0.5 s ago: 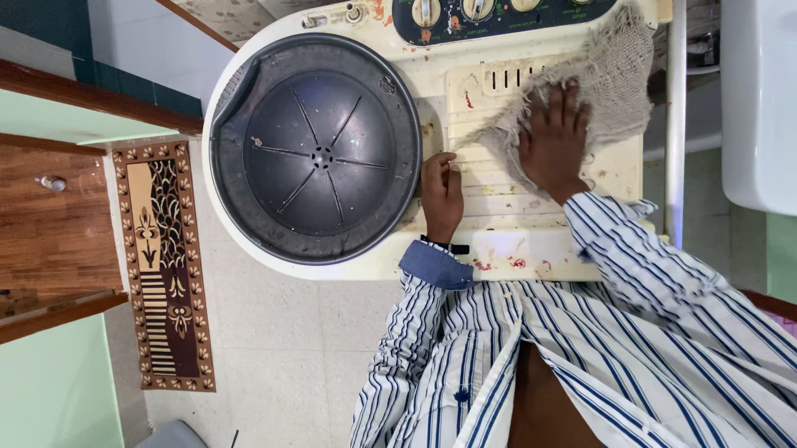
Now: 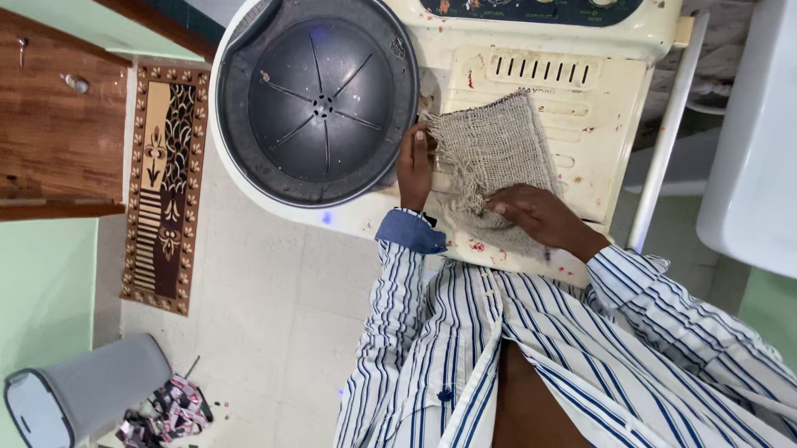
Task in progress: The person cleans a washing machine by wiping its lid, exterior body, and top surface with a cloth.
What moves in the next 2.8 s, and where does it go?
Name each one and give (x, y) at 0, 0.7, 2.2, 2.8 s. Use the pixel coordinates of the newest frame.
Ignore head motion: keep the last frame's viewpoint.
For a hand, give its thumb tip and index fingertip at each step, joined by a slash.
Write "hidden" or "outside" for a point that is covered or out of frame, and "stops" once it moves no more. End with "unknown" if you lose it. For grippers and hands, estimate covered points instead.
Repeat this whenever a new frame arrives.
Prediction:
grey-beige woven cloth: (494, 162) (458, 152) (516, 132) (454, 172)
left hand: (420, 132)/(427, 123) (412, 144)/(408, 137) (453, 189)/(452, 170) (426, 174)/(419, 162)
right hand: (496, 208)/(485, 193) (437, 183)/(430, 147) (500, 133)/(518, 98) (431, 190)/(439, 153)

